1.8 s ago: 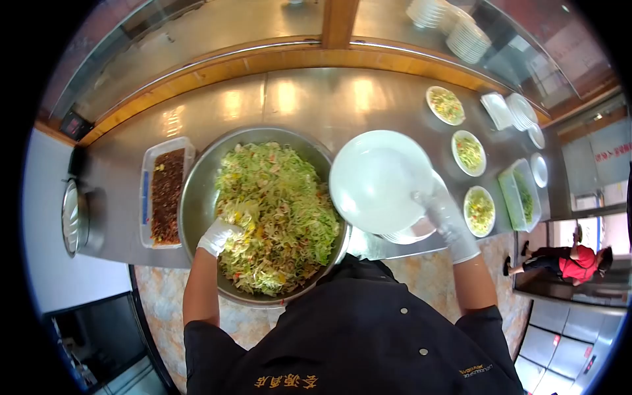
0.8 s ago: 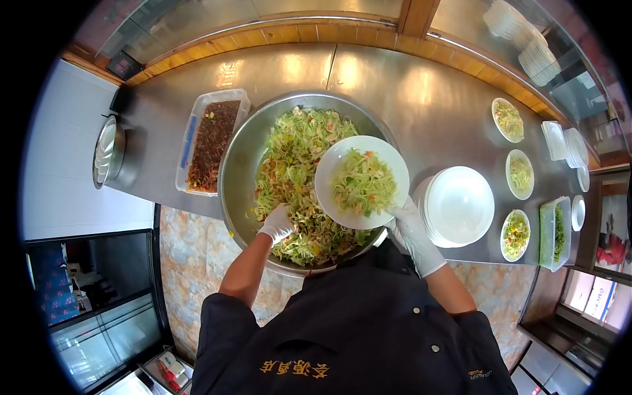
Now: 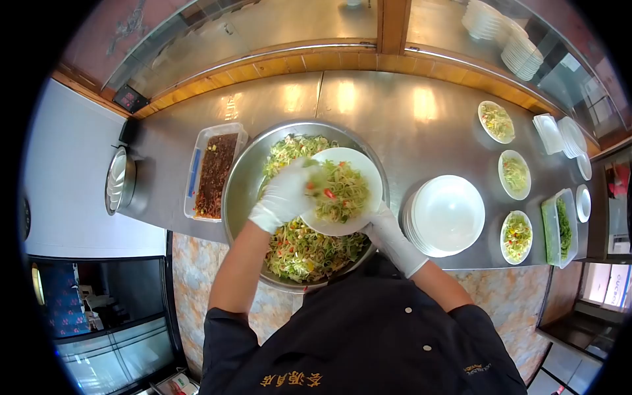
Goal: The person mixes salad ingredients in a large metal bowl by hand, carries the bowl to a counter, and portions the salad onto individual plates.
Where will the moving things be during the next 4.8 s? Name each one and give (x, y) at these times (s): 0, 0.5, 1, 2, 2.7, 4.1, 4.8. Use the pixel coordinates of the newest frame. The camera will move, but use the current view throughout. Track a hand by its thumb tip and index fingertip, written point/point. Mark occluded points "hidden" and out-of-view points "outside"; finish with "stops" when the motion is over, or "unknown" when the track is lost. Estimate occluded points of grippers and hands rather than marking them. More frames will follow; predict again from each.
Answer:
white plate: (339, 192) (393, 154) (459, 109) stops
white plate: (448, 213) (448, 213) (448, 213) (448, 213) (461, 213) (337, 188) (345, 203)
left hand: (316, 201)/(324, 174) (397, 144)/(409, 114) (309, 143)/(312, 144) (282, 236)/(274, 228) (291, 179)/(297, 149) (281, 210)/(290, 186) (277, 203)/(264, 192)
right hand: (359, 212)/(358, 191) (419, 175)/(414, 156) (478, 129)/(473, 117) (488, 178)/(487, 183) (479, 218)/(482, 222) (356, 214)/(356, 196) (365, 232)/(371, 207)

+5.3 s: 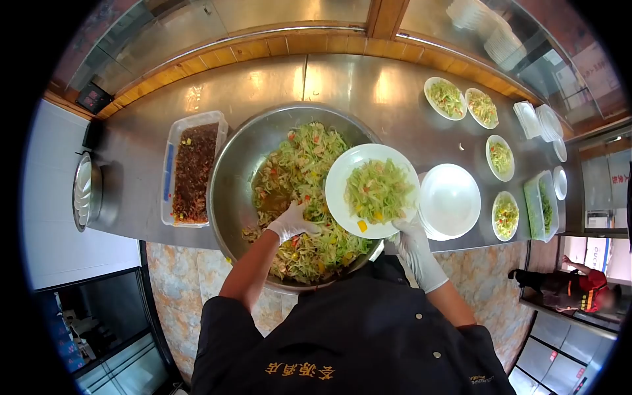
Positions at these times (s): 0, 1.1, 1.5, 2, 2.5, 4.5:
white plate: (372, 192) (327, 192) (324, 191) (357, 175) (484, 139) hidden
left hand: (322, 231)/(314, 200) (334, 195)/(338, 174) (335, 200)/(337, 174) (260, 192)/(258, 183) (277, 208)/(270, 189) (182, 341)/(182, 340)
right hand: (395, 221)/(398, 193) (355, 218)/(351, 193) (353, 216)/(350, 192) (391, 208)/(385, 180) (498, 170)/(494, 152) (135, 233)/(139, 229)

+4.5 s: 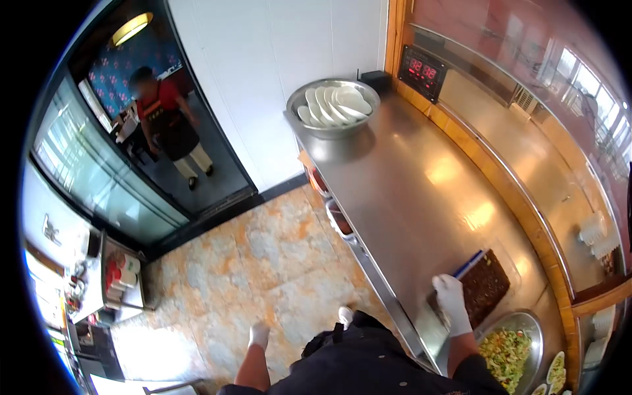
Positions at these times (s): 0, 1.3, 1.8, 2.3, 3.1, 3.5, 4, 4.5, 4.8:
black walkie-talkie: hidden (356, 78) (348, 76) (336, 73) (177, 178) (191, 324) outside hidden hidden

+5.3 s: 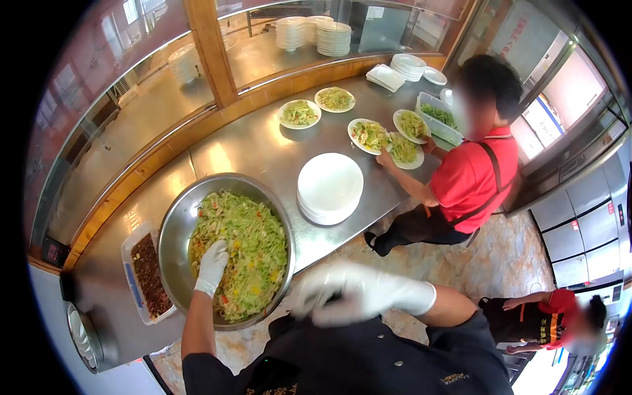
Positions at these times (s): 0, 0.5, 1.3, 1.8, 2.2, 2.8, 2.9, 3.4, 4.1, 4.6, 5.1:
white plate: (330, 184) (329, 182) (310, 154) (263, 183) (247, 195) (245, 210) (251, 202) (253, 198) (239, 215) (260, 161) (296, 141)
left hand: (226, 255)/(223, 243) (224, 268)/(211, 264) (227, 244)/(215, 227) (228, 256)/(231, 248) (211, 239)/(204, 220) (206, 255)/(200, 251) (227, 260)/(209, 257) (214, 249)/(215, 237) (234, 197)/(230, 185) (203, 244)/(205, 256) (213, 260)/(207, 255)
right hand: (319, 322)/(294, 305) (353, 184)/(360, 182) (342, 161)/(349, 152) (289, 184)/(287, 177) (270, 195)/(265, 189) (272, 208)/(264, 200) (277, 200)/(271, 192) (278, 198)/(271, 190) (261, 211)/(253, 205) (285, 163)/(279, 155) (314, 144)/(309, 139)

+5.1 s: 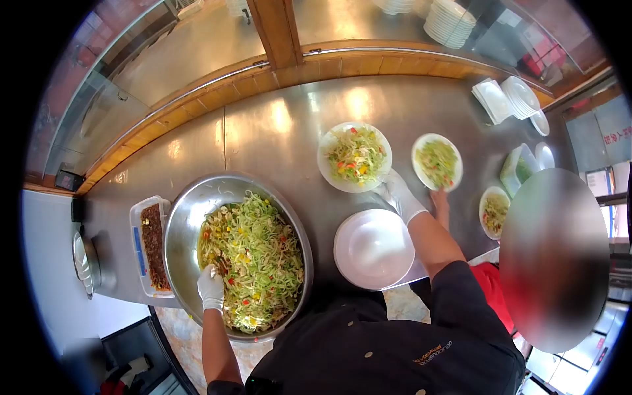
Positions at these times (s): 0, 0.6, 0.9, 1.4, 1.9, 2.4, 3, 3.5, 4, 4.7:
white plate: (354, 157) (369, 160) stops
white plate: (374, 249) (374, 249) (374, 249) (374, 249) (374, 249) (374, 249) (374, 249) (381, 244) (376, 265) (345, 261)
left hand: (217, 274)/(212, 265) (218, 299)/(208, 293) (230, 298)/(213, 283) (232, 298)/(221, 278) (234, 296)/(224, 277) (234, 298)/(224, 277) (221, 286)/(209, 266) (257, 274)/(260, 241) (220, 280)/(211, 244) (234, 295)/(232, 271)
right hand: (376, 174)/(372, 162) (414, 194)/(411, 193) (410, 249)/(418, 248) (237, 390)/(216, 371) outside/(213, 392) outside (409, 256)/(421, 254) (395, 258)/(415, 256) (410, 270)/(416, 262) (373, 287)/(389, 266)

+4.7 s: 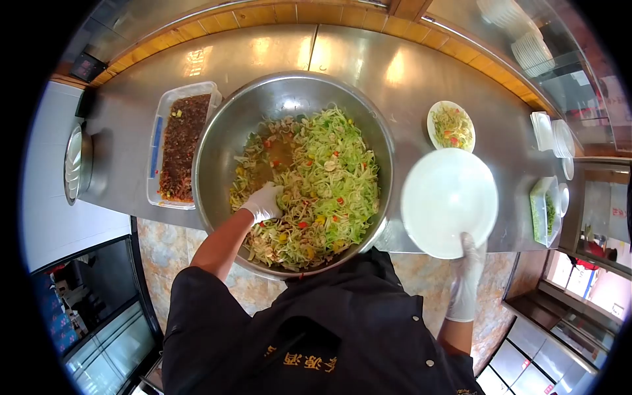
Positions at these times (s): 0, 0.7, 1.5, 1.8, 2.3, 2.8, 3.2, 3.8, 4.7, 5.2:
white plate: (449, 203) (337, 183) (379, 195) (370, 193) (332, 186) (335, 180) (455, 171) (499, 201) stops
white plate: (446, 207) (446, 207) (446, 207) (446, 207) (446, 207) (446, 207) (446, 207) (446, 207) (445, 206) (461, 215)
left hand: (282, 217)/(284, 190) (336, 204)/(345, 164) (294, 220)/(297, 194) (288, 217)/(299, 193) (335, 202)/(343, 168) (261, 154)/(267, 135) (268, 195)/(263, 188) (270, 201)/(260, 185) (270, 174)/(267, 144) (299, 200)/(317, 173)
right hand: (466, 234)/(476, 221) (362, 205)/(363, 183) (401, 223)/(404, 204) (393, 222)/(394, 202) (358, 209)/(356, 188) (365, 208)/(363, 185) (462, 216)/(466, 191) (491, 221)/(494, 214) (461, 223)/(467, 230) (480, 236)/(482, 227)

